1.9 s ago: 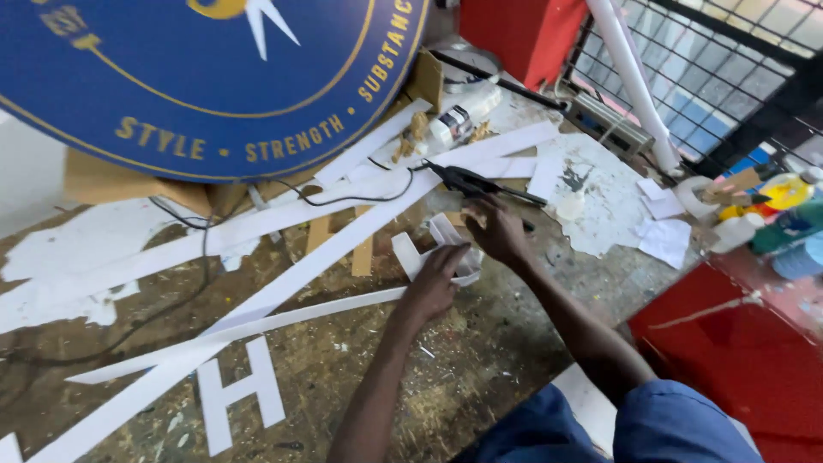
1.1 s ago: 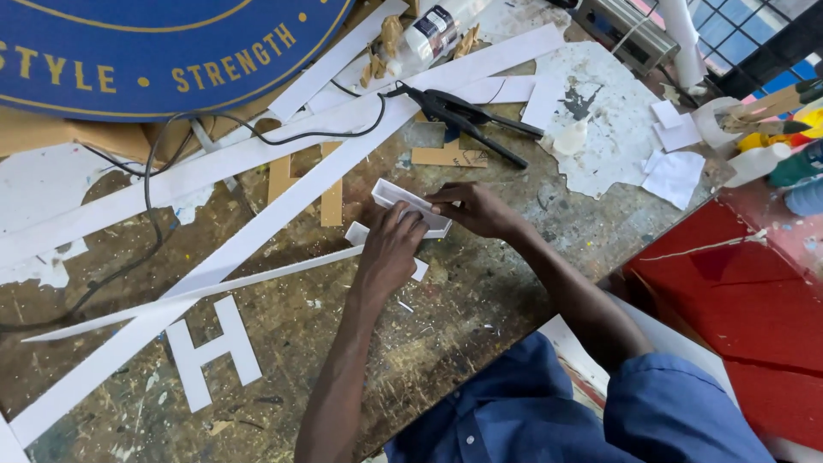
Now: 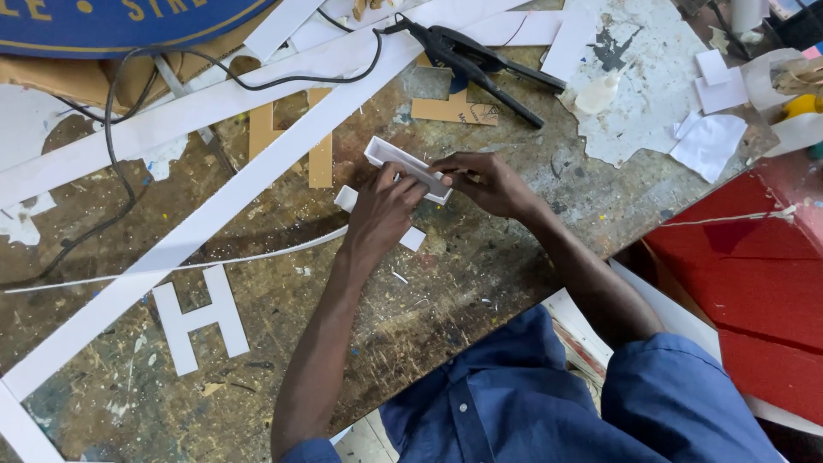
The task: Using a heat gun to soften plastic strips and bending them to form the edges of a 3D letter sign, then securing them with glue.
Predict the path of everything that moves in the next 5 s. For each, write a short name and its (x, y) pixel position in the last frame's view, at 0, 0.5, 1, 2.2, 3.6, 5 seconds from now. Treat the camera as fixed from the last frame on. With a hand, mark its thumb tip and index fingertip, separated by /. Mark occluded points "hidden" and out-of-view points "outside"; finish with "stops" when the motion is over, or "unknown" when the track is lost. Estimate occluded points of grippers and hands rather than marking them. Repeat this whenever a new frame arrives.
white 3D letter H with long edging strip: (395, 192) (396, 191) (393, 189) (394, 191) (365, 249) (359, 249)
small white glue bottle: (597, 94) (597, 94) (597, 94) (597, 94) (486, 162) (391, 228)
left hand: (404, 201)/(417, 200) (407, 194)/(419, 197) (406, 194)/(421, 194) (404, 198)/(421, 194) (382, 254)/(390, 251) (381, 246)/(378, 261)
right hand: (443, 177)/(430, 168) (442, 183)/(432, 184) (436, 192)/(438, 195) (437, 195)/(439, 196) (493, 175)/(492, 149) (402, 220)/(380, 226)

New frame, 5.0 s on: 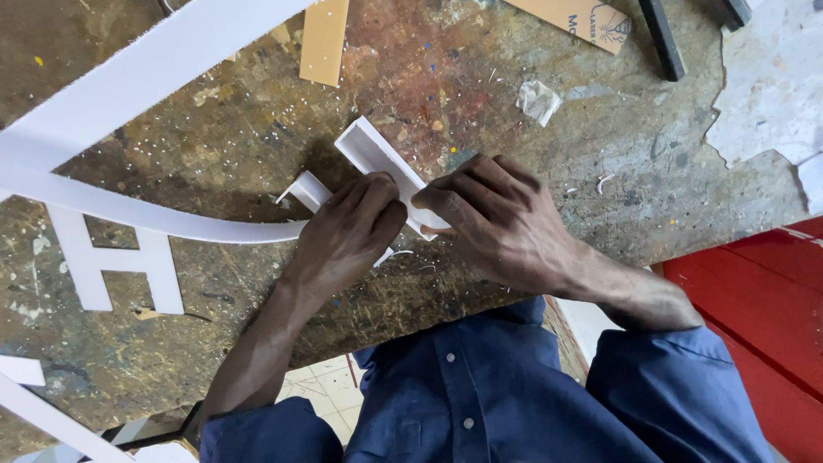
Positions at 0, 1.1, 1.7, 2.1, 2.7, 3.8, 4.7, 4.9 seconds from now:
small white glue bottle: (435, 213) (543, 187) (714, 125) stops
left hand: (400, 200)/(389, 216) (379, 204)/(387, 216) (372, 198)/(389, 206) (373, 204)/(399, 201) (382, 207)/(402, 210) (390, 193)/(397, 197) (373, 200)/(388, 209) (369, 198)/(388, 211)
right hand: (453, 203)/(417, 203) (541, 214)/(576, 176) (686, 149)/(760, 122) (458, 243)/(446, 233) (423, 232)/(423, 229) (427, 231)/(412, 220) stops

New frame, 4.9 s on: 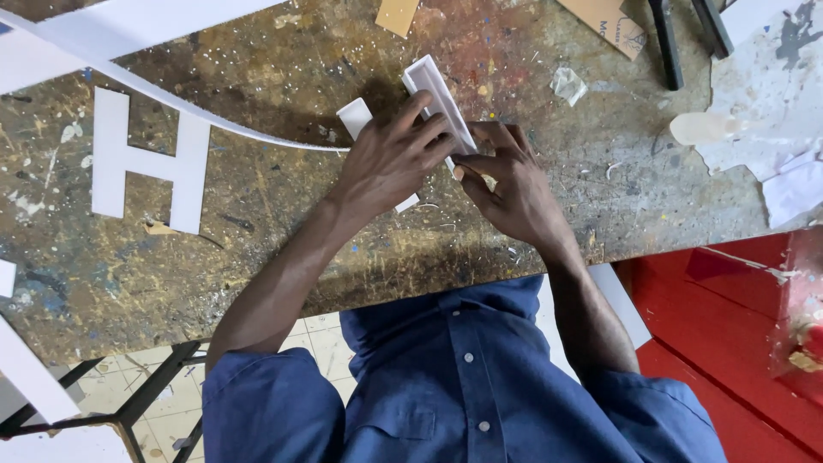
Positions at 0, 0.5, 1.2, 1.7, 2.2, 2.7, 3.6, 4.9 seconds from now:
white 3D letter H with long edging strip: (411, 131) (411, 132) (408, 127) (410, 149) (449, 161) (448, 165) (453, 164) (447, 142)
black corded heating tongs: (682, 19) (682, 19) (682, 19) outside outside (659, 201) (565, 173) (565, 183)
left hand: (422, 132)/(435, 148) (422, 138)/(440, 147) (432, 143)/(443, 142) (438, 161)/(437, 142) (460, 161)/(465, 146) (453, 164)/(460, 156) (455, 169)/(474, 147) (457, 144)/(459, 155)
right hand: (463, 178)/(451, 165) (462, 174)/(451, 164) (459, 165)/(459, 161) outside outside (612, 225)/(640, 186) (530, 210)/(555, 135) (525, 208)/(570, 116)

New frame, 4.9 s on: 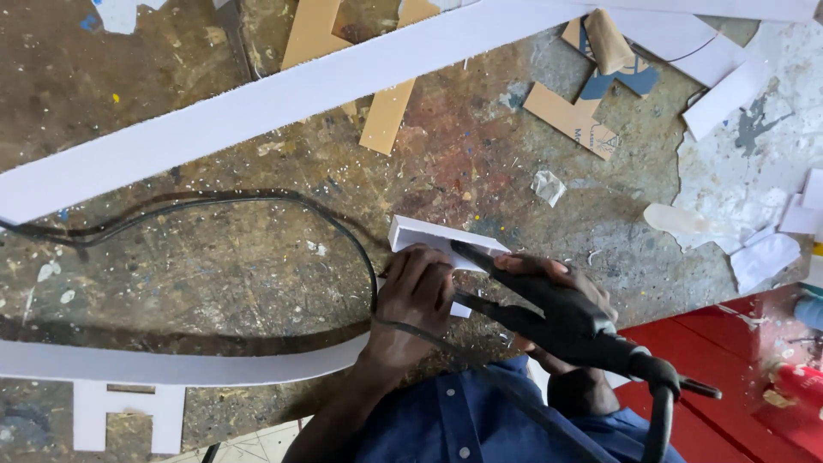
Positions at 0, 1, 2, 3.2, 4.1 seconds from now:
black corded heating tongs: (553, 315) (512, 326) (491, 377) (502, 411) (493, 407)
left hand: (447, 269)/(449, 278) (446, 273)/(449, 265) (450, 267)/(452, 251) (456, 273)/(446, 250) (456, 264)/(456, 252)
right hand: (517, 347)/(554, 265) (486, 340)/(513, 267) (469, 361)/(480, 316) (470, 366)/(475, 305) (471, 363)/(476, 321)

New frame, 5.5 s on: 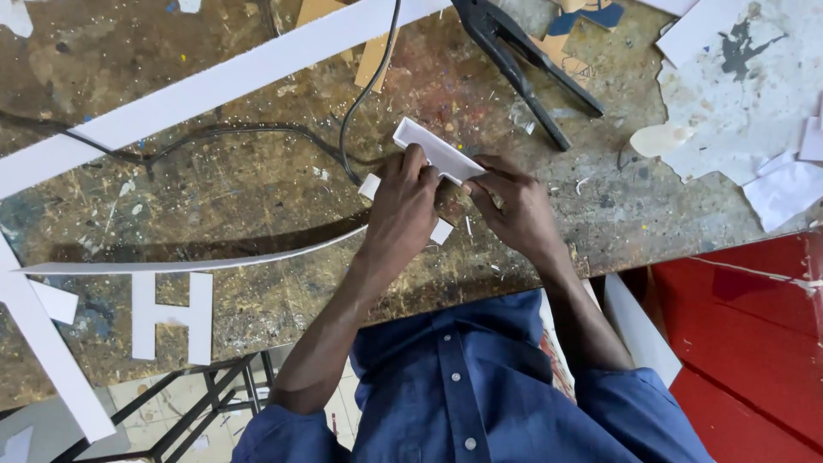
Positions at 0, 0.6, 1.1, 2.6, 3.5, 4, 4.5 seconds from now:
left hand: (429, 193)/(430, 186) (432, 209)/(437, 185) (424, 202)/(437, 172) (416, 204)/(425, 186) (438, 188)/(434, 158) (440, 176)/(433, 154) (431, 165)/(432, 153)
right hand: (469, 184)/(468, 185) (462, 188)/(463, 187) (457, 185)/(457, 184) (468, 177)/(464, 170) (468, 144)/(463, 140) (486, 78)/(501, 7) (498, 70)/outside

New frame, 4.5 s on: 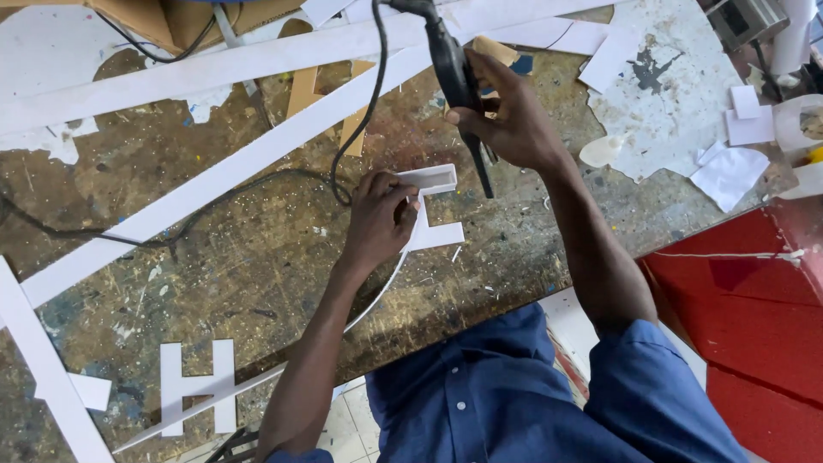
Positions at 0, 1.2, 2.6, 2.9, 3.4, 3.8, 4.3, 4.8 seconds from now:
black corded heating tongs: (460, 96) (469, 132) (459, 136) (461, 136) (461, 133) (459, 136) (493, 134) (492, 140)
left hand: (413, 203)/(413, 193) (417, 227)/(413, 196) (422, 214)/(418, 189) (419, 214)/(417, 191) (420, 213)/(418, 194) (420, 213)/(418, 196) (415, 204)/(420, 197) (414, 202)/(418, 197)
right hand: (446, 117)/(458, 54) (461, 160)/(471, 99) (453, 166)/(463, 102) (456, 166)/(466, 102) (457, 164)/(468, 101) (455, 164)/(464, 103) (476, 166)/(483, 118) (480, 172)/(485, 121)

